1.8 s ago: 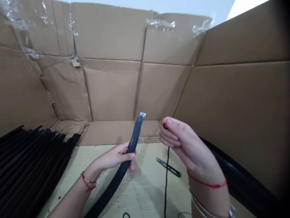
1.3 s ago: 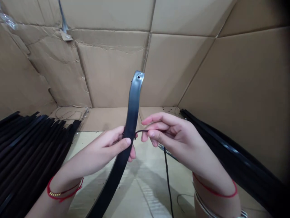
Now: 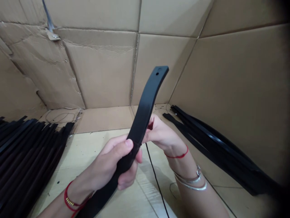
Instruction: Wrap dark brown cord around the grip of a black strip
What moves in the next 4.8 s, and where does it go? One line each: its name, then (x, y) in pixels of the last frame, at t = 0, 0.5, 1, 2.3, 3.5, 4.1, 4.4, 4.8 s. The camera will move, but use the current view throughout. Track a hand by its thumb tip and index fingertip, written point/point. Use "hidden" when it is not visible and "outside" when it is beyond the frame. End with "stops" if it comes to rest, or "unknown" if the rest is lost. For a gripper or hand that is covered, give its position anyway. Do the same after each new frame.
curved black strip: (128, 157) (153, 173) (138, 152) (108, 143) (112, 152) (147, 178) (130, 152) (112, 133)
dark brown cord: (153, 170) (178, 175) (184, 164) (145, 162) (160, 167) (181, 150) (177, 171) (140, 152)
left hand: (129, 137)/(138, 159) (151, 166)/(167, 181) (141, 155)/(139, 157) (108, 131)/(109, 146) (116, 141)/(119, 158) (150, 177)/(153, 180) (134, 151)/(135, 154) (117, 131)/(118, 131)
right hand: (137, 144)/(136, 134) (154, 141)/(155, 140) (174, 126)/(181, 127) (122, 134)/(136, 139) (134, 143)/(150, 147) (152, 138)/(161, 138) (165, 154)/(169, 161) (153, 129)/(155, 137)

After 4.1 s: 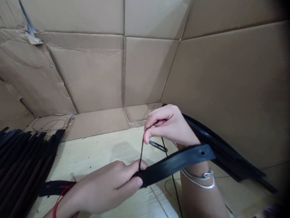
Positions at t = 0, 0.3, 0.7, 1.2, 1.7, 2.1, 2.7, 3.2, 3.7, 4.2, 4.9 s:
curved black strip: (138, 179) (122, 154) (103, 137) (101, 135) (104, 131) (102, 129) (94, 147) (100, 147) (106, 139) (108, 139) (104, 134)
dark brown cord: (164, 148) (164, 168) (131, 154) (138, 159) (124, 173) (133, 179) (129, 172) (126, 168) (131, 172) (134, 169) (135, 172)
left hand: (141, 177)/(145, 180) (126, 153)/(127, 155) (107, 134)/(110, 134) (102, 134)/(105, 133) (105, 133)/(106, 132) (107, 128)/(103, 136) (99, 130)/(108, 139) (104, 136)/(109, 135) (104, 129)/(104, 136) (108, 137)/(106, 146) (109, 136)/(111, 131)
right hand: (140, 138)/(149, 137) (152, 154)/(157, 159) (142, 129)/(145, 136) (144, 120)/(144, 117) (103, 134)/(105, 140) (106, 129)/(123, 144) (97, 140)/(121, 145) (106, 143)/(100, 132) (102, 135)/(103, 126) (108, 129)/(108, 128) (108, 128)/(105, 125)

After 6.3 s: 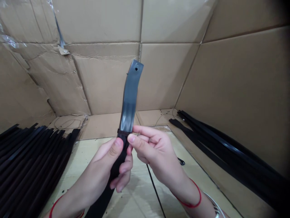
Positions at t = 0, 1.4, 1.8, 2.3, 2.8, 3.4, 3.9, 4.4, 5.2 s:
curved black strip: (121, 151) (120, 152) (120, 149) (119, 151) (119, 153) (124, 137) (119, 152) (118, 142) (123, 148)
left hand: (123, 136)/(131, 157) (126, 136)/(136, 146) (120, 138)/(128, 156) (123, 133)/(130, 150) (119, 136)/(129, 167) (124, 143)/(123, 147) (120, 135)/(127, 154) (129, 137)/(127, 144) (134, 148)/(122, 129)
right hand: (127, 133)/(124, 131) (131, 131)/(131, 141) (130, 136)/(118, 130) (127, 134)/(124, 135) (129, 141)/(121, 143) (123, 139)/(122, 134) (131, 135)/(123, 134) (123, 134)/(119, 138) (129, 129)/(128, 134)

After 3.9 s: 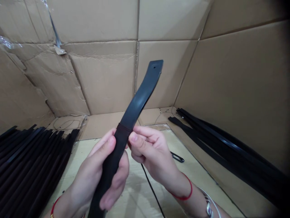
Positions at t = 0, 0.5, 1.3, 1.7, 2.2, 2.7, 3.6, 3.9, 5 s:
curved black strip: (117, 151) (116, 141) (121, 147) (124, 137) (123, 135) (118, 138) (122, 147) (118, 147) (120, 139)
dark brown cord: (147, 177) (145, 174) (149, 176) (151, 174) (152, 174) (148, 170) (152, 172) (148, 174) (146, 173)
left hand: (118, 135)/(125, 153) (127, 136)/(125, 144) (133, 147)/(120, 128) (128, 140)/(124, 133) (125, 143)/(129, 131) (120, 139)/(120, 142) (124, 136)/(133, 150) (120, 130)/(128, 147) (122, 142)/(124, 138)
right hand: (128, 134)/(120, 133) (121, 133)/(117, 138) (127, 128)/(126, 133) (129, 128)/(133, 133) (128, 126)/(135, 133) (128, 125)/(131, 134) (126, 133)/(128, 131) (122, 132)/(124, 133) (125, 131)/(118, 129)

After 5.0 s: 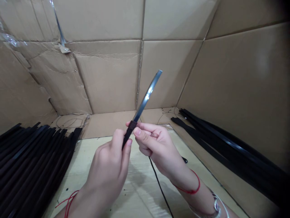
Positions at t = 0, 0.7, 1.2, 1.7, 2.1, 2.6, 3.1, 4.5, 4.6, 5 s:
curved black strip: (126, 138) (131, 153) (127, 144) (127, 144) (122, 140) (126, 152) (126, 144) (126, 153) (126, 153) (127, 144)
dark brown cord: (155, 173) (161, 177) (163, 172) (157, 173) (155, 175) (157, 178) (159, 174) (157, 176) (157, 176) (159, 173)
left hand: (129, 141)/(130, 138) (128, 141)/(141, 170) (133, 141)/(137, 154) (137, 140)/(129, 131) (127, 140)/(127, 146) (126, 135)/(139, 151) (135, 136)/(137, 149) (127, 136)/(126, 174) (127, 137)/(133, 175) (132, 138)/(134, 141)
right hand: (132, 130)/(125, 128) (145, 142)/(129, 128) (135, 134)/(130, 134) (136, 129)/(128, 131) (133, 131)/(122, 127) (139, 140)/(122, 126) (132, 131)/(128, 136) (140, 138)/(123, 127) (139, 134)/(124, 127) (134, 131)/(127, 129)

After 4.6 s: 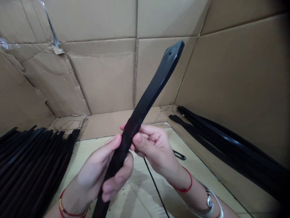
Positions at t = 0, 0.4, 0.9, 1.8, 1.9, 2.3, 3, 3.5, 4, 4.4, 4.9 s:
curved black strip: (121, 153) (122, 143) (125, 149) (118, 150) (120, 151) (122, 144) (122, 145) (116, 155) (123, 144) (122, 158) (123, 139)
dark brown cord: (150, 174) (151, 171) (154, 177) (147, 175) (149, 175) (152, 172) (147, 178) (146, 179) (148, 173) (150, 181) (150, 177)
left hand: (122, 136)/(127, 174) (126, 137)/(129, 141) (125, 137)/(140, 142) (120, 135)/(131, 151) (122, 136)/(136, 155) (127, 136)/(133, 143) (128, 144)/(126, 139) (113, 133)/(120, 150) (126, 137)/(128, 143) (118, 139)/(138, 144) (125, 143)/(124, 133)
right hand: (131, 134)/(118, 126) (127, 130)/(121, 129) (132, 137)/(121, 130) (128, 137)/(117, 133) (127, 135)/(118, 128) (128, 128)/(122, 129) (123, 138)/(117, 133) (131, 140)/(119, 132) (126, 130)/(117, 128) (135, 142)/(118, 135) (124, 132)/(125, 138)

